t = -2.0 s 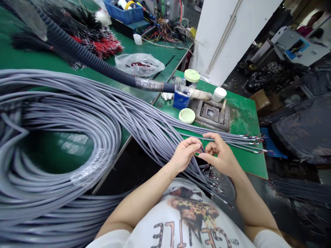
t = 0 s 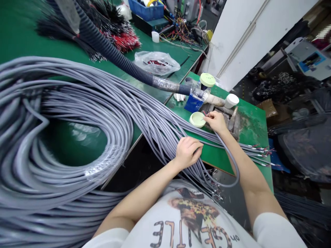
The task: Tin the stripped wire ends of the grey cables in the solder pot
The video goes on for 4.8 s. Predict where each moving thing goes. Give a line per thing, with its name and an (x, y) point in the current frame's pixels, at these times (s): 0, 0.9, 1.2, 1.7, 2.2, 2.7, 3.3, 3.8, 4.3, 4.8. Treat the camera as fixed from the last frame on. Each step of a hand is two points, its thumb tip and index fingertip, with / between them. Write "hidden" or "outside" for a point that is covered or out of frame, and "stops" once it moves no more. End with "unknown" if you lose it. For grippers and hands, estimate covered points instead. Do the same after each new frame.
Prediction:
grey multi-core cable: (229, 153) (239, 150) (238, 150) (243, 163) (228, 177) (226, 177) (232, 176) (242, 154) (239, 152) (243, 156)
left hand: (201, 148)/(203, 146) (201, 148)/(203, 147) (200, 148)/(203, 147) (201, 148)/(203, 147) (222, 162)/(222, 166) (218, 161)/(215, 159) (212, 151)/(211, 149) (204, 151)/(207, 148) stops
right hand: (205, 118)/(208, 121) (226, 119)/(229, 122) (225, 120)/(228, 122) (228, 134)/(236, 121) (225, 163)/(229, 141) (221, 166)/(224, 144) (220, 146)/(225, 132) (230, 121)/(232, 112) (227, 121)/(228, 113) (227, 124)/(232, 111)

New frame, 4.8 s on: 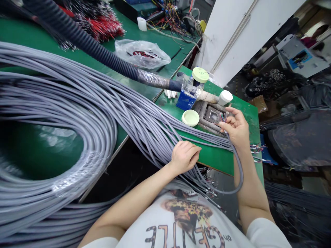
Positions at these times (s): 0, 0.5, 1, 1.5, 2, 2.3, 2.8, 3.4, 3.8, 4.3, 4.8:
grey multi-core cable: (237, 157) (228, 157) (220, 153) (234, 148) (233, 148) (236, 150) (215, 159) (216, 174) (217, 176) (219, 179) (220, 179)
left hand: (197, 153)/(202, 150) (197, 153)/(202, 150) (198, 153)/(201, 151) (198, 153)/(201, 151) (198, 153)/(201, 152) (198, 153)/(201, 151) (212, 150)/(213, 159) (218, 163)/(213, 173) (217, 166)/(215, 175) (221, 169)/(218, 175) (221, 169)/(220, 175)
right hand: (221, 123)/(226, 109) (202, 119)/(203, 105) (195, 119)/(193, 111) (221, 116)/(224, 108) (220, 118)/(221, 111) (221, 117)/(224, 109) (214, 145)/(218, 129) (215, 173)/(214, 170) (214, 179)/(214, 178) (217, 180)/(215, 180) (217, 180)/(217, 181)

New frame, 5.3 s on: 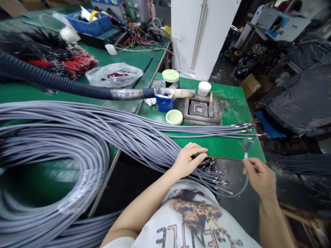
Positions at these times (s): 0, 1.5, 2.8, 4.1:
grey multi-core cable: hidden (199, 159) (207, 142) (217, 122)
left hand: (207, 155)/(208, 151) (185, 141)/(186, 140) (192, 139)/(192, 139) (184, 144)/(186, 143)
right hand: (246, 162)/(245, 164) (199, 164)/(194, 161) (195, 137)/(198, 142) (196, 106)/(202, 109)

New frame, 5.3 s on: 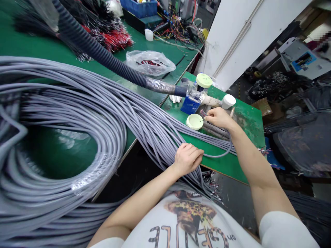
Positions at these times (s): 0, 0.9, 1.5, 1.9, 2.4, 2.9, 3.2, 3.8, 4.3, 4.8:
grey multi-core cable: (230, 143) (235, 140) (244, 151) (240, 179) (237, 170) (237, 187) (233, 192) (231, 191) (232, 189) (234, 182)
left hand: (201, 155)/(203, 153) (201, 155)/(203, 153) (203, 154)/(204, 152) (226, 154)/(224, 152) (232, 163)/(229, 151) (238, 183)/(238, 184) (235, 178)/(235, 181) (226, 176)/(226, 178) (225, 172)/(224, 173) (226, 166)/(227, 169)
right hand: (206, 118)/(212, 121) (223, 121)/(225, 124) (230, 127)/(233, 132) (226, 152)/(227, 162) (237, 170)/(239, 151) (236, 163)/(235, 172) (238, 152)/(234, 162) (229, 161)/(230, 171) (227, 158)/(228, 167) (227, 157)/(232, 160)

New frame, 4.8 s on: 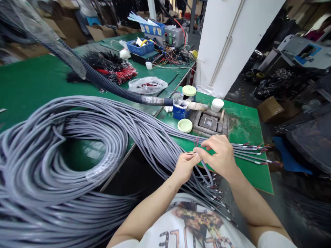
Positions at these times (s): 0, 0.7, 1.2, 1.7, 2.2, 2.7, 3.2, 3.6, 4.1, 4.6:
grey multi-core cable: (206, 169) (195, 165) (217, 130) (216, 131) (213, 129) (210, 122) (210, 121) (220, 118) (227, 120) (224, 119)
left hand: (201, 156)/(204, 160) (186, 143)/(193, 147) (176, 138)/(179, 136) (183, 130)/(184, 128) (178, 128)/(179, 126) (173, 134)/(174, 133) stops
right hand: (198, 147)/(203, 150) (192, 159)/(184, 157) (205, 116)/(203, 117) (200, 118)/(197, 119) (199, 116)/(197, 117) (193, 110)/(193, 113) (192, 111)/(192, 114) (205, 107)/(205, 108) (221, 110)/(220, 112) (219, 111)/(218, 113)

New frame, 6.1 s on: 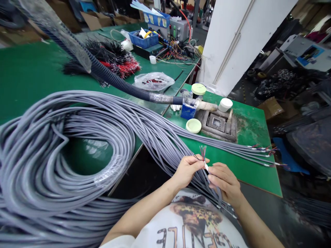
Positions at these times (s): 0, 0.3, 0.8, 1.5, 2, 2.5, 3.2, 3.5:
grey multi-core cable: (212, 178) (217, 183) (217, 186) (236, 151) hidden hidden hidden hidden
grey multi-core cable: hidden hidden hidden (233, 206) (249, 184) (213, 174) (209, 174) (213, 176)
left hand: (205, 163)/(206, 163) (206, 163)/(207, 164) (206, 161)/(205, 167) (228, 157)/(227, 152) (222, 186)/(219, 186) (210, 164)/(206, 162) (205, 158)/(202, 164) (209, 162)/(206, 167)
right hand: (212, 185)/(210, 179) (213, 185)/(211, 177) (212, 188)/(209, 180) (229, 207)/(225, 199) (258, 177)/(244, 171) (212, 178)/(206, 178) (208, 180)/(202, 179) (211, 177)/(207, 176)

